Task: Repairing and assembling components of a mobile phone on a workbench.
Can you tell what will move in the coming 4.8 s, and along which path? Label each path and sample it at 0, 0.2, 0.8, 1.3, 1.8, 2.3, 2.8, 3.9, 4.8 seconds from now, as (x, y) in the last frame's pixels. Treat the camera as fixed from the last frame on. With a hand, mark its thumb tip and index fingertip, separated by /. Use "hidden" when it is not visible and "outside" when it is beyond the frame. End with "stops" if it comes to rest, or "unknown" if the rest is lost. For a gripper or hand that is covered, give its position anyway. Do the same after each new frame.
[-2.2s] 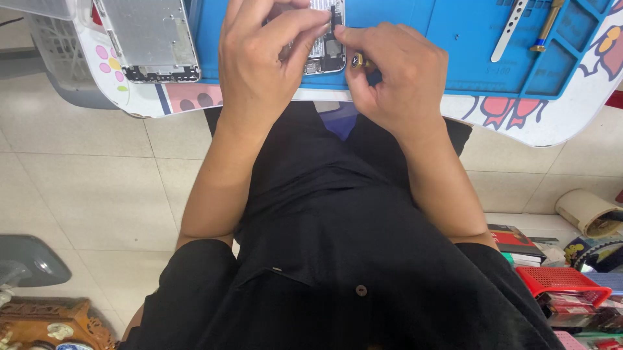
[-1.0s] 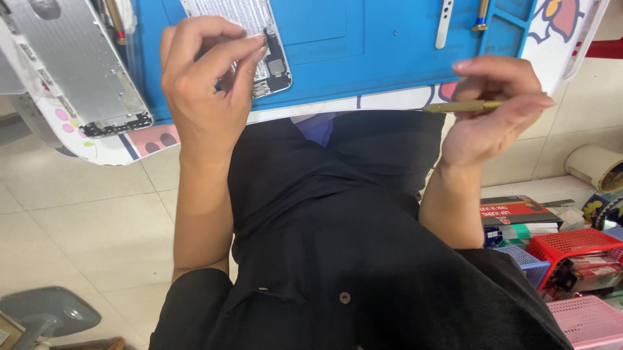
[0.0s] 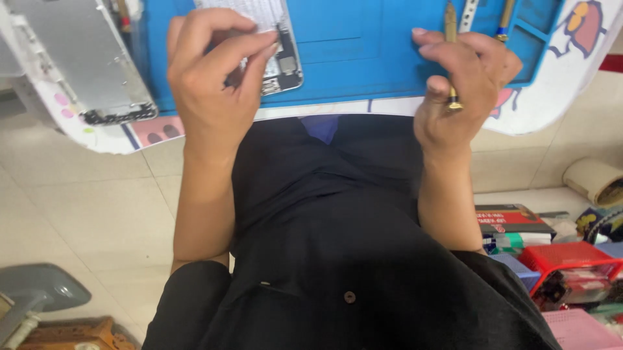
gold precision screwdriver with black ring: (453, 53) (449, 57) (452, 56) (469, 65) (492, 69) (494, 68) (493, 67) (467, 70) (474, 64)
left hand: (270, 45)/(271, 35) (271, 47)/(266, 35) (269, 40)/(261, 33) (264, 41)/(256, 37) (266, 41)/(260, 31) stops
right hand: (428, 77)/(423, 47) (427, 80)/(425, 45) (437, 84)/(434, 34) (486, 105)/(479, 24) (516, 69)/(490, 53) (514, 64)/(485, 56) (512, 65)/(483, 55) (449, 56)/(454, 52) (461, 53)/(456, 44)

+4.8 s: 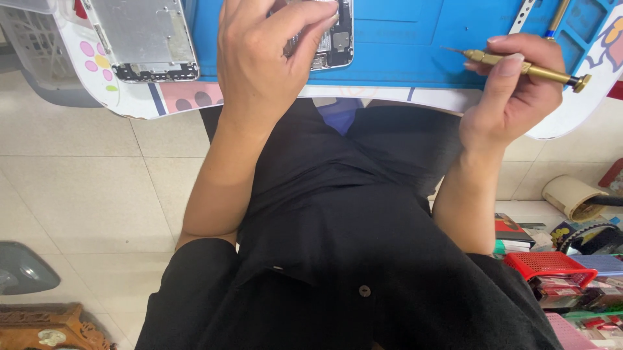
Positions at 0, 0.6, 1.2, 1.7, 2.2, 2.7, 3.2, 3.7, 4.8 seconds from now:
gold precision screwdriver with black ring: (521, 67) outside hidden hidden hidden (413, 26) (409, 26) (408, 28) (410, 22)
left hand: (328, 18)/(327, 5) (318, 23)/(313, 5) (317, 20)/(317, 5) (317, 19)/(317, 7) (323, 17)/(317, 8) (318, 14)/outside (321, 19)/(318, 7) (320, 20)/(317, 8) (314, 27)/(315, 13)
right hand: (511, 55)/(504, 47) outside outside/(378, 3) outside/(376, 7) outside/(381, 1) (381, 5)/outside (376, 5)/(380, 5) (375, 8)/(379, 8) (376, 13)/(373, 15)

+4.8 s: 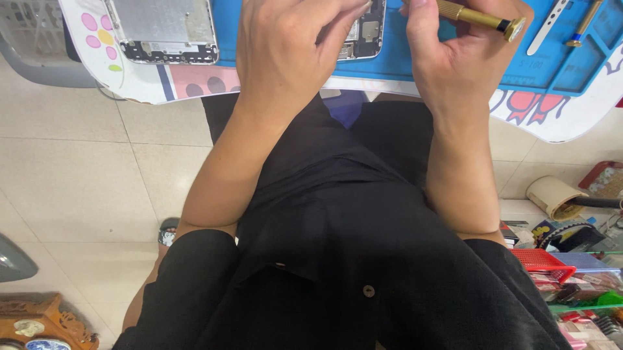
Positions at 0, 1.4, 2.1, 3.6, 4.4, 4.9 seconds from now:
gold precision screwdriver with black ring: (461, 14) outside outside (430, 6) outside outside
right hand: (424, 1)/(421, 3) (404, 23)/(421, 7) (417, 17)/(430, 4) outside (409, 0)/outside outside

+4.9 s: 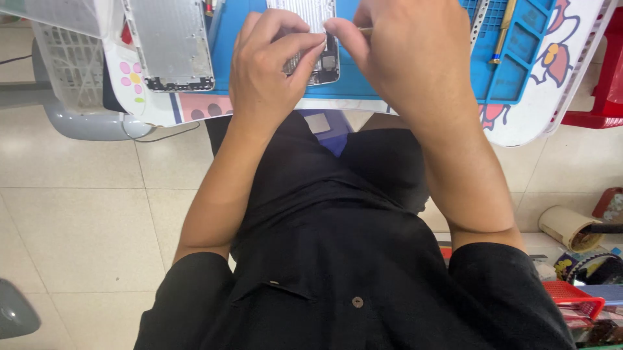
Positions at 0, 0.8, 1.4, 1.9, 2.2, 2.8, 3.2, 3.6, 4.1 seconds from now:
gold precision screwdriver with black ring: (370, 32) (475, 66) (498, 63) (488, 60) (485, 62) (479, 51) (402, 50) (407, 50) (402, 52)
left hand: (322, 47)/(319, 39) (323, 43)/(326, 31) (315, 42)/(324, 31) (320, 45)/(326, 33) (318, 47)/(324, 34) (317, 53)/(325, 33) (339, 68)/(328, 40) (342, 69)/(334, 51) (341, 66)/(336, 57)
right hand: (334, 27)/(362, 24) (462, 59)/(475, 56) (507, 57)/(477, 62) (490, 54)/(470, 59) (490, 56)/(468, 60) (471, 50)/(472, 46) (382, 48)/(388, 46) (389, 46)/(390, 49) (382, 51)/(381, 53)

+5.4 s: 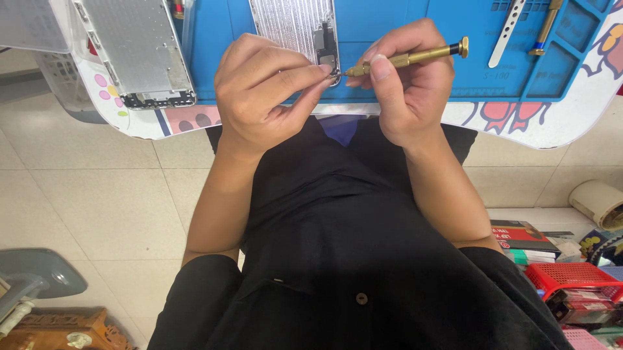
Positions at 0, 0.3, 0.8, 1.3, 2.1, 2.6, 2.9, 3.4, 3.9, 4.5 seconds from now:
gold precision screwdriver with black ring: (405, 60) (406, 61) (415, 51) (392, 48) (378, 46) (368, 58) (357, 56) (339, 55) (313, 67) (303, 72)
left hand: (331, 78)/(324, 69) (331, 76)/(324, 69) (284, 57)/(299, 26) (289, 68)/(307, 42) (287, 70)/(305, 44) (287, 74)/(306, 50) (292, 73)/(304, 43) (303, 97)/(298, 54) (304, 90)/(304, 51) (302, 91)/(299, 54)
right hand: (379, 58)/(381, 57) (378, 58)/(381, 53) (393, 46)/(395, 41) (365, 48)/(366, 38) (346, 50)/(352, 49) (331, 56)/(342, 48) (319, 58)/(330, 59) (321, 67)/(324, 44) (323, 82)/(324, 73) (305, 77)/(299, 67)

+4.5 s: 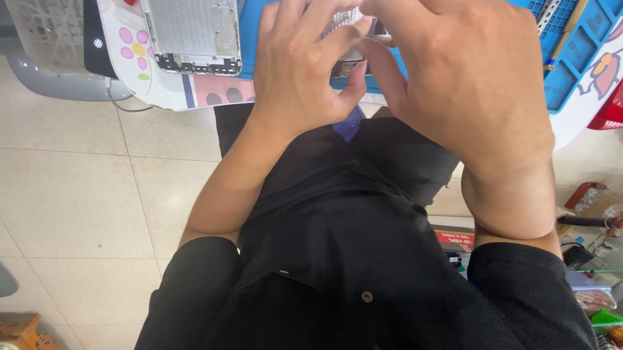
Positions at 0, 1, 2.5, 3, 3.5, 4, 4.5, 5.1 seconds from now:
gold precision screwdriver with black ring: (386, 39) hidden (417, 78) (398, 71) (455, 35) (511, 41) (544, 52) (525, 35)
left hand: (351, 68)/(363, 26) (351, 68)/(359, 34) (350, 50)/(368, 27) (351, 50)/(369, 27) (350, 49)/(370, 23) (342, 40)/(373, 13) (353, 40)/(376, 7) (360, 31)/outside
right hand: (383, 45)/(386, 31) (377, 34)/(382, 20) (379, 62)/(398, 48) (371, 57)/(382, 54) (432, 24)/(444, 24) (492, 11)/outside outside/(537, 22) (518, 24)/(507, 16)

